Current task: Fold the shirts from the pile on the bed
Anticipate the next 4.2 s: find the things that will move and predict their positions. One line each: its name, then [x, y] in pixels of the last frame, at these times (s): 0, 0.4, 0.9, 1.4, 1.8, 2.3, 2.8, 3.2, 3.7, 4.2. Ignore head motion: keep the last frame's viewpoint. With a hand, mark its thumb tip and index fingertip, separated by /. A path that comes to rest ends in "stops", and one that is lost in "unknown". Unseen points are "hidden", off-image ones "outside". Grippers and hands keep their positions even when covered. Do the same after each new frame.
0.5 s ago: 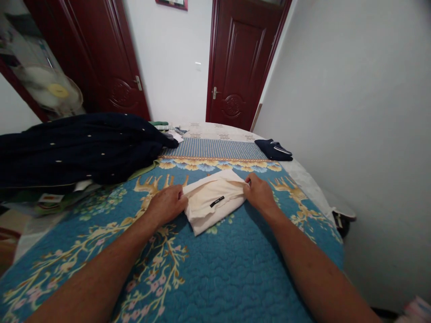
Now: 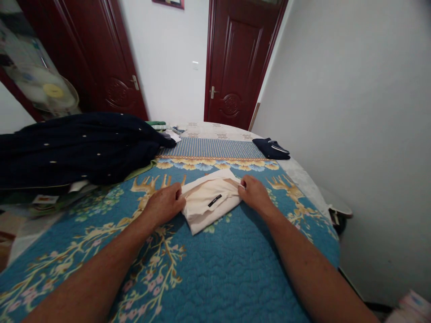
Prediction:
left hand: [179, 197]/[179, 198] [202, 223]/[206, 215] [197, 212]/[192, 218] [195, 202]/[189, 200] [183, 197]/[182, 202] [199, 204]/[201, 189] [186, 191]/[189, 184] [188, 195]/[193, 188] [193, 216]/[194, 219] [194, 201]/[199, 202]
right hand: [242, 187]/[241, 186] [241, 182]/[243, 184] [242, 191]/[238, 191] [244, 194]/[239, 196] [243, 193]/[239, 193] [244, 177]/[239, 169] [225, 196]/[224, 184] stops

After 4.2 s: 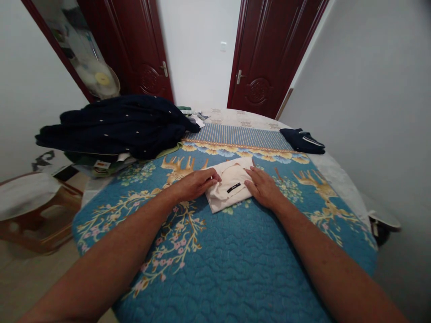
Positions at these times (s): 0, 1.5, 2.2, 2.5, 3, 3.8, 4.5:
left hand: [216, 182]/[219, 183] [221, 183]/[220, 177] [208, 171]/[207, 160] [208, 176]/[208, 176] [207, 182]/[209, 173] [229, 165]/[227, 169] [233, 164]/[238, 160]
right hand: [247, 182]/[245, 171] [244, 181]/[244, 168] [263, 174]/[266, 181] [258, 179]/[259, 190] [263, 171]/[260, 177] [258, 176]/[258, 174] [264, 162]/[258, 161]

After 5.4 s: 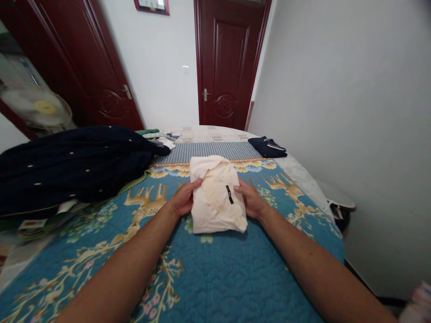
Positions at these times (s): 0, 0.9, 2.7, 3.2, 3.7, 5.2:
cream shirt with black label: [217, 195] [221, 185] [268, 144] [266, 144] [270, 146] [270, 146]
left hand: [204, 181]/[211, 177] [196, 176]/[199, 172] [205, 183]/[204, 181] stops
right hand: [232, 190]/[226, 181] [230, 184]/[231, 176] [275, 148]/[278, 142] [272, 149]/[275, 145] [261, 162]/[261, 161] [250, 181]/[253, 177]

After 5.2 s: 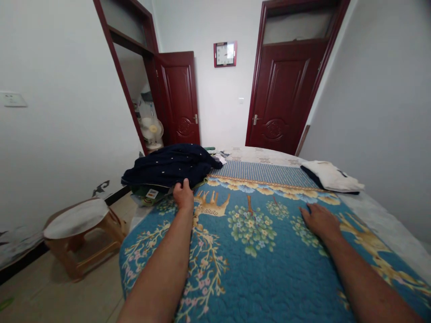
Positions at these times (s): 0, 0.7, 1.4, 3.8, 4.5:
navy dotted garment with light piping: [174, 166] [230, 195] [229, 194] [230, 212] [247, 229]
right hand: [302, 209]/[306, 207] [273, 210]/[268, 198] [256, 219]/[253, 212] [276, 235]/[262, 236] [257, 216]/[252, 211]

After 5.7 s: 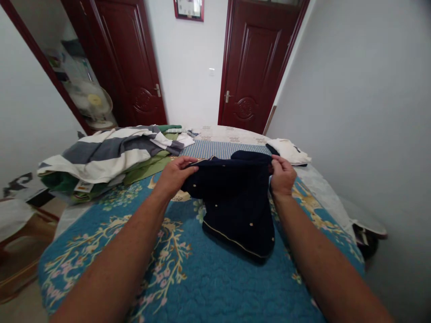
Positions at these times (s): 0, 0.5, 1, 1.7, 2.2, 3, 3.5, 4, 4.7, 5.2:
navy dotted garment with light piping: [237, 196] [228, 197] [227, 194] [229, 194] [220, 183] stops
left hand: [201, 169]/[199, 162] [174, 165]/[171, 160] [170, 163]/[165, 156] [210, 230]/[221, 209] [181, 178]/[181, 170] [198, 195]/[199, 192] [186, 172]/[186, 173] [181, 171]/[178, 167] [181, 172]/[183, 168] [180, 172]/[180, 166]
right hand: [275, 160]/[272, 156] [244, 180]/[248, 164] [251, 177]/[257, 167] [260, 176]/[263, 174] [256, 172]/[255, 177] [244, 182]/[246, 165] [248, 179]/[247, 167] [254, 180]/[251, 174] [252, 176]/[251, 172] [245, 182]/[246, 171]

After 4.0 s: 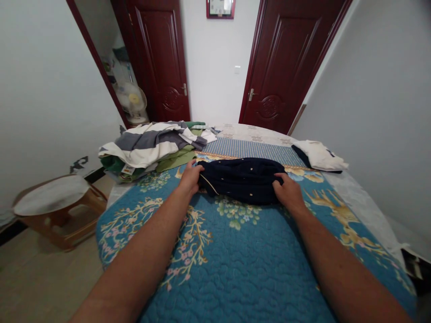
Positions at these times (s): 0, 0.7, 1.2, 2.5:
left hand: [205, 163]/[202, 160] [206, 164]/[207, 161] [204, 164]/[204, 159] [192, 164]/[196, 156]
right hand: [277, 180]/[274, 174] [275, 176]/[274, 172] [267, 181]/[268, 170] [248, 203]/[245, 189]

